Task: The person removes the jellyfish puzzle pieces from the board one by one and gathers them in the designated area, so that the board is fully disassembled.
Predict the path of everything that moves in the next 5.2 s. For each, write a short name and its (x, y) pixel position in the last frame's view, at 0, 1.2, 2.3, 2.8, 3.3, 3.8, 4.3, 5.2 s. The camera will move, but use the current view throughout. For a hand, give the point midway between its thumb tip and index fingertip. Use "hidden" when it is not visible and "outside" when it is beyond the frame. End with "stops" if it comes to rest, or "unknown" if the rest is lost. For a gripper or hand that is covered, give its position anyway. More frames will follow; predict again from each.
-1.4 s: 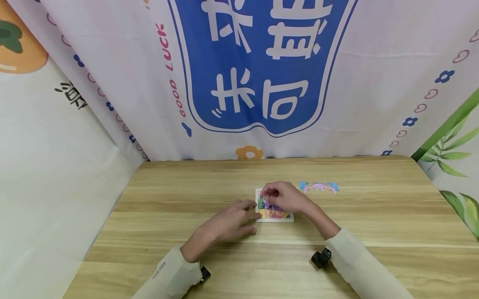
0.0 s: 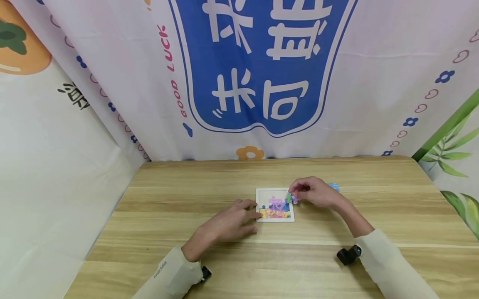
green and purple puzzle piece: (292, 199) (306, 197) (307, 200) (307, 199) hidden hidden hidden hidden
right hand: (285, 194) (298, 194) (299, 198) (299, 197) (289, 196) (269, 201) (267, 204) (266, 198)

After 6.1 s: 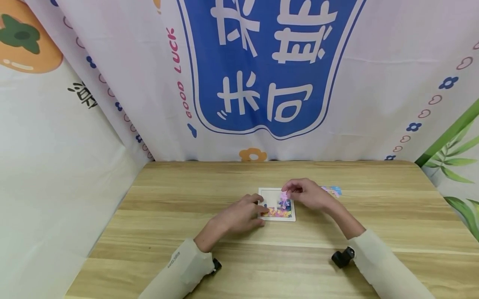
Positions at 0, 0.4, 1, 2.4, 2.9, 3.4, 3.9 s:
pink and purple jellyfish puzzle piece: (284, 199) (295, 199) (306, 200) (325, 203) (324, 203) hidden hidden
right hand: (279, 193) (289, 192) (300, 193) (317, 198) (316, 200) (305, 198) (293, 197)

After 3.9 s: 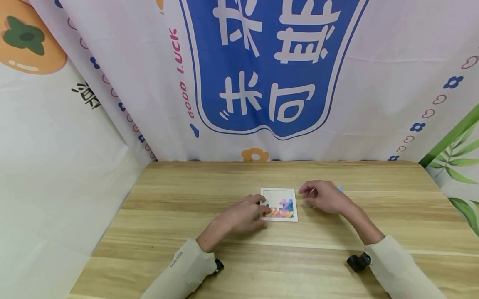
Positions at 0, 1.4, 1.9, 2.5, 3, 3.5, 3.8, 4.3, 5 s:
pink and blue puzzle piece: (287, 204) (287, 203) (287, 203) (289, 201) (302, 202) (310, 202) (317, 201) (331, 203) (341, 204)
left hand: (263, 218) (276, 218) stops
right hand: (295, 197) (281, 202) (282, 199) (284, 197) (295, 197) (303, 197) (309, 196) (322, 198) (333, 198)

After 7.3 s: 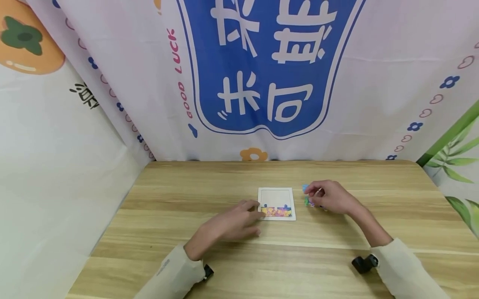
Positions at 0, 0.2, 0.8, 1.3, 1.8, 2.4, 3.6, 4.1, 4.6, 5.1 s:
yellow corner puzzle piece: (266, 212) (266, 212) (266, 212) (266, 212) (265, 212) (266, 212) (272, 211) (283, 212) (292, 212) (301, 213)
right hand: (301, 198) (297, 197) (279, 202) (265, 206) (261, 210) (261, 209) (268, 205) (278, 207) (286, 207) (293, 206)

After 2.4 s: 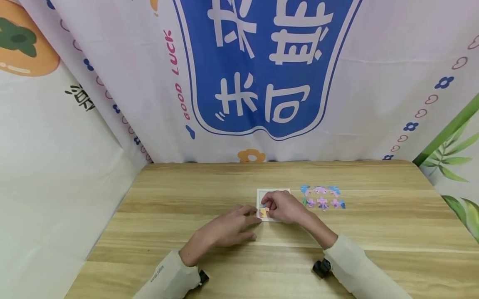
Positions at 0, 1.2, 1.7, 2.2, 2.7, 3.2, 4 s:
yellow corner puzzle piece: (264, 213) (271, 212) (281, 213) (290, 213) (299, 214) (307, 214) (311, 216)
right hand: (259, 211) (267, 206) (277, 208) (284, 208) (292, 207) (299, 208) (304, 212)

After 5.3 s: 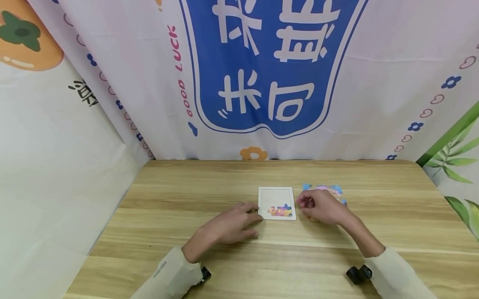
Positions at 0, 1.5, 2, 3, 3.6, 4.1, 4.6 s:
orange and pink puzzle piece: (275, 212) (275, 212) (275, 212) (283, 212) (298, 214) (307, 213) (314, 213)
right hand: (292, 208) (271, 210) (271, 210) (279, 208) (293, 210) (301, 209) (308, 208)

